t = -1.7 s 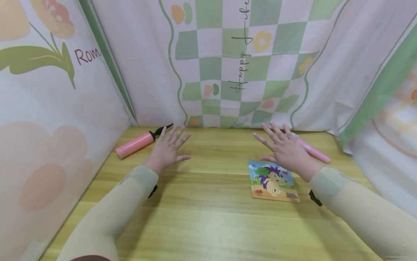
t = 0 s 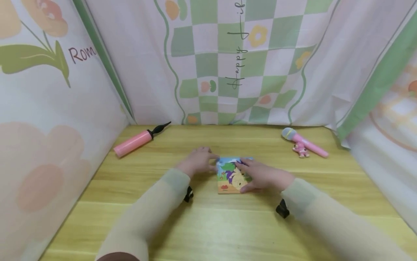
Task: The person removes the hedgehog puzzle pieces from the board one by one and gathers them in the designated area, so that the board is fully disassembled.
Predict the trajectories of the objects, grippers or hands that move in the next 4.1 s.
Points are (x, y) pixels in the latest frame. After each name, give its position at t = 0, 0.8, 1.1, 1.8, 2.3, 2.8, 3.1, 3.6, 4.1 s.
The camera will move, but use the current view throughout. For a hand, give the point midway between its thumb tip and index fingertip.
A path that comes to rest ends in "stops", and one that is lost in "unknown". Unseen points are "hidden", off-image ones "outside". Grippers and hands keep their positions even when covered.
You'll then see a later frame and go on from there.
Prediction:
blue and green puzzle piece: hidden hidden (222, 163) (169, 157) (164, 158) stops
left hand: (227, 163) (231, 166) (230, 161) (177, 150) (170, 153) (213, 154) (236, 166) (239, 168) (237, 163)

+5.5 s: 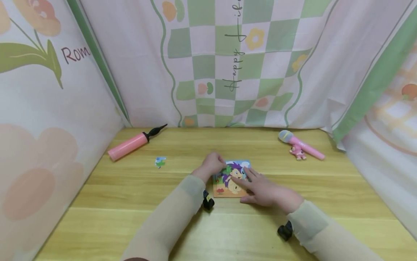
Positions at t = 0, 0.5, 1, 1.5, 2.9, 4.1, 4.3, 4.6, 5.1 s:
hedgehog puzzle board: (233, 179) (233, 179) (233, 179) (233, 179) (233, 179) (242, 176) stops
puzzle piece with purple spikes and green leaves: (229, 167) (206, 154) (182, 159) stops
puzzle piece with sky and pink butterfly: hidden hidden hidden hidden (245, 167) (217, 153) (206, 158) stops
left hand: (234, 165) (208, 154) (183, 156) (196, 153) (248, 172) (221, 153) (210, 156) (207, 157) (237, 169)

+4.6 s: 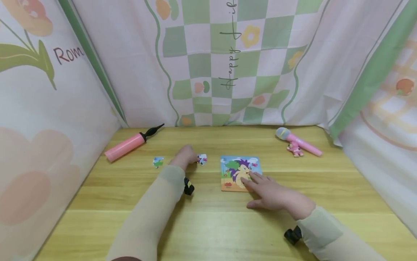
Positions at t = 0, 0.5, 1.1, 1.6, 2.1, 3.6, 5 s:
narrow puzzle piece with grass and purple spikes: hidden hidden hidden (229, 173) (229, 173) (153, 182) (153, 182)
left hand: (205, 156) (235, 167) (236, 171) (236, 168) (236, 166) (159, 173) (248, 173)
right hand: (253, 191) (252, 190) (240, 192) unknown

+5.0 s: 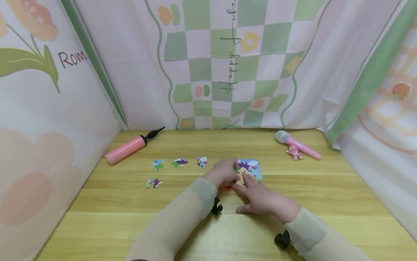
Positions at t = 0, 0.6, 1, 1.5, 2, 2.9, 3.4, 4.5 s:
beige hedgehog face puzzle piece: (241, 176) (243, 175) (243, 175) (225, 165) (185, 173) (178, 179) stops
left hand: (248, 175) (248, 174) (248, 169) (230, 158) (190, 166) (191, 166) (235, 167) (257, 178)

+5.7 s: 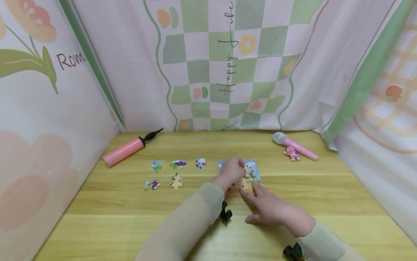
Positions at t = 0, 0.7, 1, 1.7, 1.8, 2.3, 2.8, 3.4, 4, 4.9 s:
blue puzzle piece with hedgehog nose: (250, 173) (202, 171) (201, 178) stops
orange puzzle piece with red logo: hidden hidden hidden hidden hidden (226, 187) (228, 184) (193, 179) (150, 202) (147, 205)
left hand: (253, 169) (207, 167) (204, 175) (236, 184) (237, 186) (237, 187) (236, 180) (199, 173) (156, 196) (181, 175)

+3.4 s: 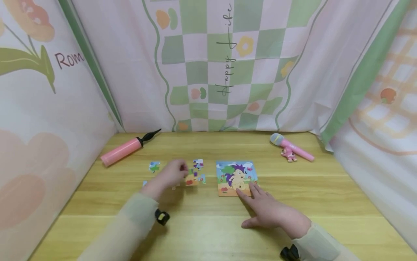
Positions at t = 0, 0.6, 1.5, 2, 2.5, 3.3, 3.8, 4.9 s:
orange puzzle piece with red logo: (191, 179) (147, 202) (144, 205) stops
beige hedgehog belly puzzle piece: hidden hidden hidden hidden (238, 188) (238, 188) (239, 188) (201, 177)
left hand: (197, 173) (153, 196) (179, 176) (236, 184) (243, 186) (244, 186) (245, 187) (206, 172)

